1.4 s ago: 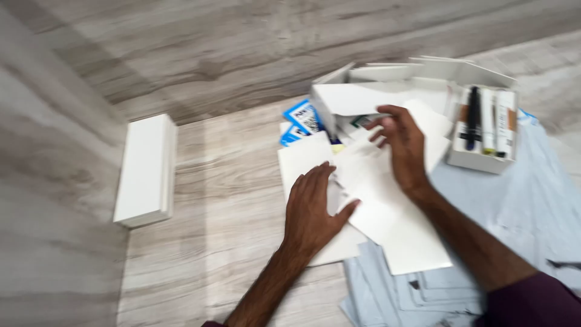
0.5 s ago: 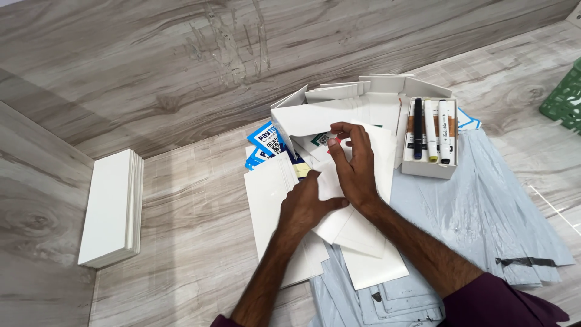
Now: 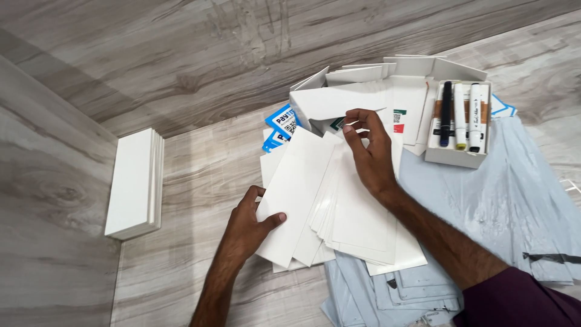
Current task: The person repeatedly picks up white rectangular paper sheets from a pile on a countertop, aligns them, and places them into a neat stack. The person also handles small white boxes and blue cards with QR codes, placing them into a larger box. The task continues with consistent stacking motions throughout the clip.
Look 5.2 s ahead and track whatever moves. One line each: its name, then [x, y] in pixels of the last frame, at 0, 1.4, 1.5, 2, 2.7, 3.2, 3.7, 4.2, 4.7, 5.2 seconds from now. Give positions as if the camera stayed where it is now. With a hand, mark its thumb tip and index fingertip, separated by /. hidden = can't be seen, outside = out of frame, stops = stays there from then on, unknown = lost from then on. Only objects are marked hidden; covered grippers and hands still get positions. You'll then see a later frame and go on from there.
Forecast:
bunch of white paper sheets: [295, 193] [281, 142] [295, 139] [412, 84] [434, 78] [426, 80] [444, 73] [457, 68] [325, 143] [321, 144]
loose pile of white paper sheets: [354, 209] [354, 209] [354, 209] [341, 211] [338, 211] [333, 209] [314, 223] [290, 264] stops
left hand: [285, 216]/[269, 199] [289, 172]/[266, 147] [303, 168]/[273, 142] [378, 226]/[336, 179] [374, 229]/[336, 167] [341, 224]/[300, 164] [302, 201]/[277, 163] [252, 167]/[217, 139] [297, 170]/[276, 151] [286, 168]/[270, 151]
right hand: [345, 128]/[347, 116] [361, 121]/[337, 114] [362, 128]/[324, 123] [402, 95]/[405, 82] [412, 93]/[426, 78] [408, 95]/[422, 80] [428, 84]/[449, 70] [440, 81]/[459, 64] [330, 154]/[340, 132] [339, 150]/[340, 136]

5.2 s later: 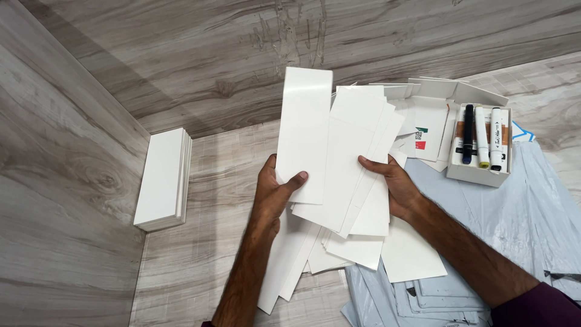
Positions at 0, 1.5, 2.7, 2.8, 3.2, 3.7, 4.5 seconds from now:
bunch of white paper sheets: [343, 154] [336, 166] [370, 153] [367, 154] [368, 161] [338, 156] [309, 168]
left hand: [310, 174]/[293, 158] [311, 178]/[296, 155] [286, 180]/[286, 166] [272, 171]/[275, 160] [320, 195]/[320, 172] [257, 162]/[252, 150] [244, 158]/[240, 154]
right hand: [361, 160]/[359, 148] [353, 179]/[358, 156] [373, 154]/[378, 145] [370, 157]/[375, 147] [384, 145]/[394, 139] [373, 157]/[367, 157] [353, 196]/[345, 170]

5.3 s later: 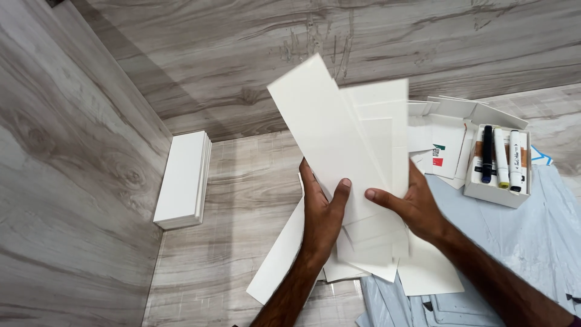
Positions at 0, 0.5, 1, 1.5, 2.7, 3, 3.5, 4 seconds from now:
bunch of white paper sheets: [359, 154] [382, 159] [385, 170] [371, 161] [343, 149] [347, 149] [241, 173] [177, 171]
loose pile of white paper sheets: [354, 265] [354, 265] [354, 265] [354, 265] [354, 265] [332, 239] [336, 225] [338, 210]
left hand: [348, 181]/[313, 151] [367, 191]/[345, 156] [368, 201]/[352, 170] [354, 195]/[343, 176] [313, 183]/[309, 168] [308, 196]/[300, 169] [308, 194]/[306, 171] [305, 205]/[313, 186]
right hand: [369, 197]/[379, 157] [370, 199]/[378, 164] [380, 197]/[401, 169] [365, 194]/[380, 158] [363, 184]/[355, 176] [366, 179]/[357, 177] [266, 191]/[264, 190] [187, 184]/[199, 187]

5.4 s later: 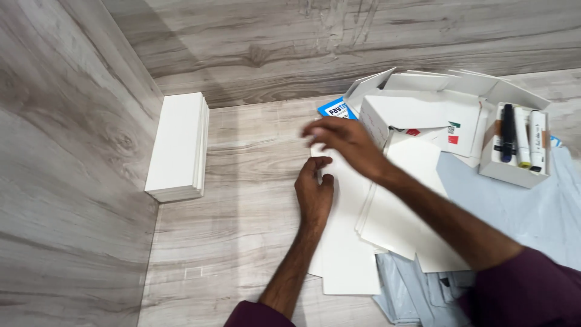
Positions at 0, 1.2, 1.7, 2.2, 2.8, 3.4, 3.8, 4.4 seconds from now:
bunch of white paper sheets: [345, 223] [343, 208] [430, 120] [452, 122] [399, 130] [362, 141] [363, 154] [351, 169]
loose pile of white paper sheets: [381, 213] [381, 213] [384, 213] [394, 218] [427, 244] stops
left hand: [329, 175]/[328, 159] [319, 125]/[310, 130] [425, 209]/[397, 168] [421, 226]/[385, 169] [357, 164]/[351, 154] [363, 170]/[341, 136] [346, 139]/[334, 134] [326, 136]/[319, 135]
right hand: [317, 134]/[305, 133] [366, 200]/[352, 187] [433, 125]/[416, 125] [455, 123]/[413, 126] [420, 123]/[406, 127] [404, 135]/[401, 124] [398, 139]/[397, 128] [384, 155]/[380, 145]

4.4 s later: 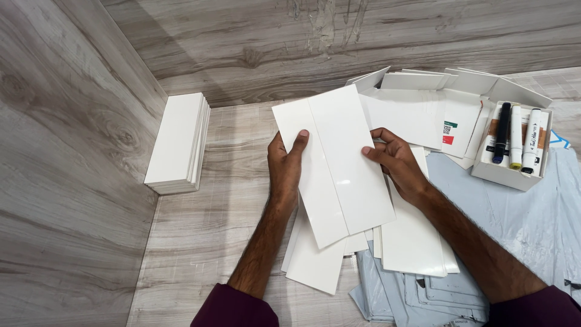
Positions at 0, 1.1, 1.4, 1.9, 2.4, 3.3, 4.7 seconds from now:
bunch of white paper sheets: [334, 165] [320, 164] [364, 115] [367, 124] [376, 117] [350, 137] [372, 123]
loose pile of white paper sheets: [368, 241] [368, 241] [368, 241] [364, 223] [355, 218] [362, 232] [362, 232]
left hand: [305, 133]/[303, 132] [300, 130]/[300, 124] [319, 148]/[297, 123] [362, 221]/[324, 156] [339, 200]/[314, 143] [344, 162]/[300, 121] [311, 134]/[296, 124]
right hand: [364, 152]/[362, 143] [344, 195]/[337, 187] [364, 148]/[361, 138] [376, 148]/[371, 138] [381, 145]/[378, 135] [362, 159]/[358, 141] [375, 145]/[375, 135]

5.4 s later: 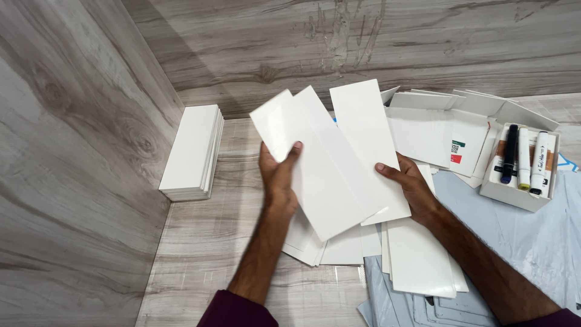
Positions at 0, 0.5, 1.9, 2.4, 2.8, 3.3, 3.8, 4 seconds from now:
bunch of white paper sheets: [368, 153] [341, 169] [361, 156] [368, 158] [389, 156] [362, 145] [377, 144] [377, 145]
white paper sheet: hidden hidden hidden hidden [300, 198] [313, 190] [308, 181] [316, 176]
left hand: [301, 146]/[279, 134] [318, 149]/[297, 137] [357, 160]/[340, 136] [361, 177]/[350, 150] [338, 166]/[329, 139] [340, 198]/[305, 157] [306, 150]/[294, 136] [306, 141]/[301, 138]
right hand: [378, 168]/[374, 158] [358, 194]/[363, 154] [367, 188]/[381, 149] [371, 184]/[383, 150] [373, 176]/[391, 149] [370, 169]/[375, 157] [384, 161]/[389, 151] [384, 162]/[390, 152]

